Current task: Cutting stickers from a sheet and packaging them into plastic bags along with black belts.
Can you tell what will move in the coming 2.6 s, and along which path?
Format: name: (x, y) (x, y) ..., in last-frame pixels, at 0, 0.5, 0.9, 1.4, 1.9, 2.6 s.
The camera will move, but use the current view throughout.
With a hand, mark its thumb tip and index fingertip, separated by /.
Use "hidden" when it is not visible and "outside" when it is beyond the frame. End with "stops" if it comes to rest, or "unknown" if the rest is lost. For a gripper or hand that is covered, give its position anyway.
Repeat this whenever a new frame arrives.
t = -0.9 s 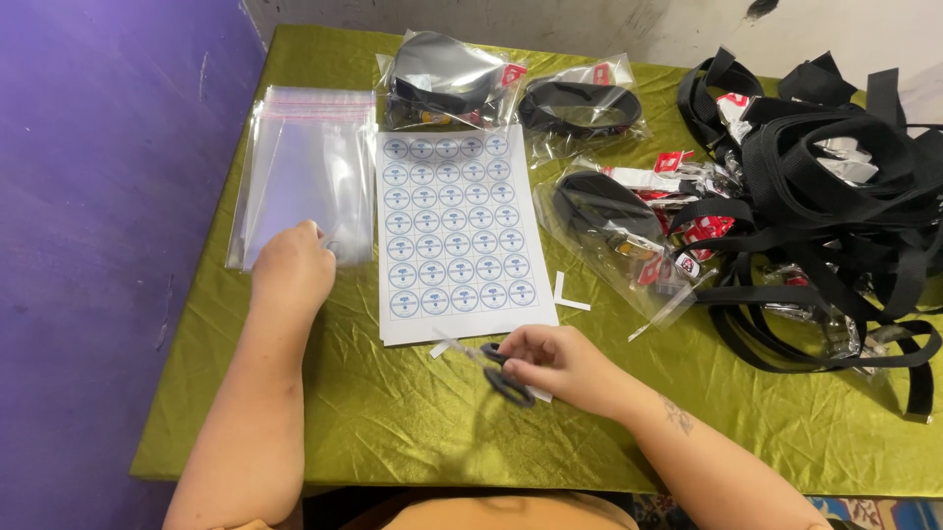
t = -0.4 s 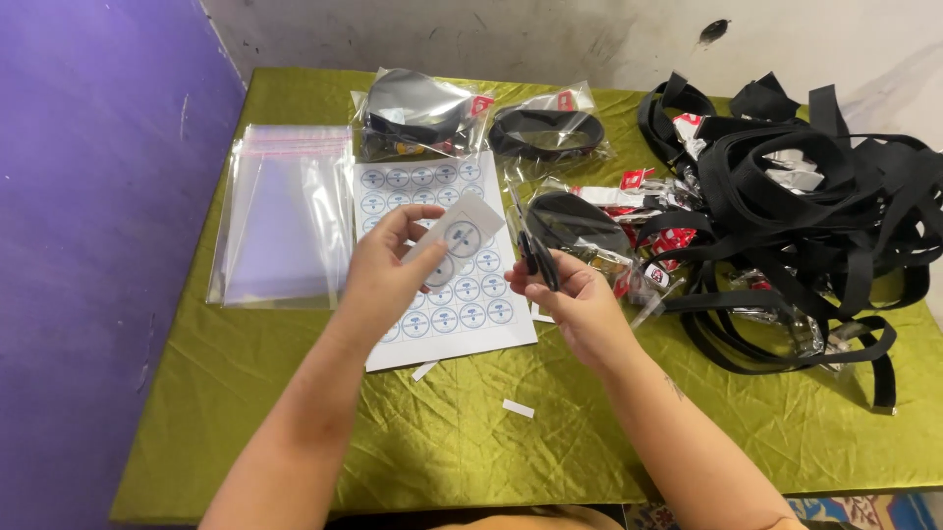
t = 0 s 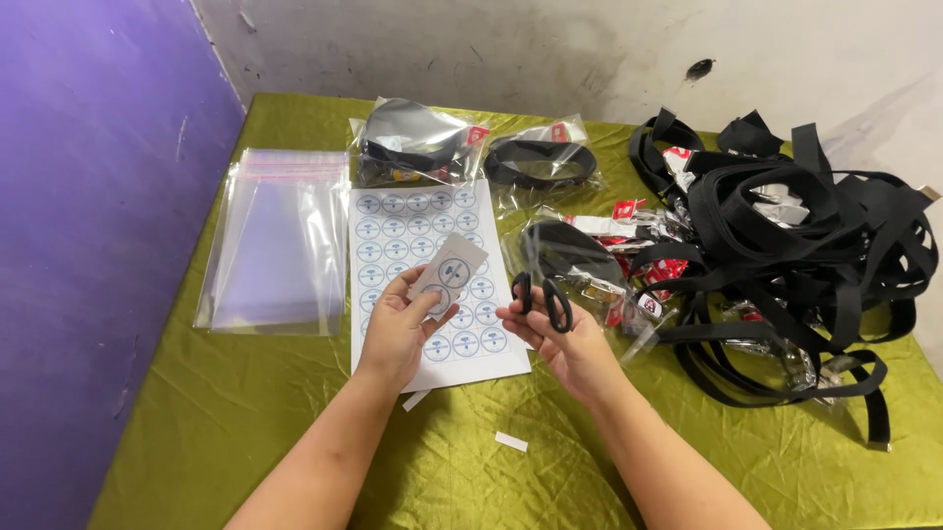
black-handled scissors: (536, 289) (504, 311) (524, 347) (510, 361) stops
white strip with two round blue stickers: (446, 277) (415, 272) (457, 252) (472, 286) (486, 300) (483, 297)
left hand: (442, 294)/(435, 272) (426, 286)/(420, 274) (459, 273)/(455, 268) (473, 300)/(478, 294) (486, 312)/(490, 305) (484, 313)/(488, 306)
right hand: (533, 311)/(518, 288) (517, 341)/(488, 315) (523, 377)/(497, 345) (510, 387)/(484, 364) (509, 381)/(477, 351) (504, 383)/(487, 367)

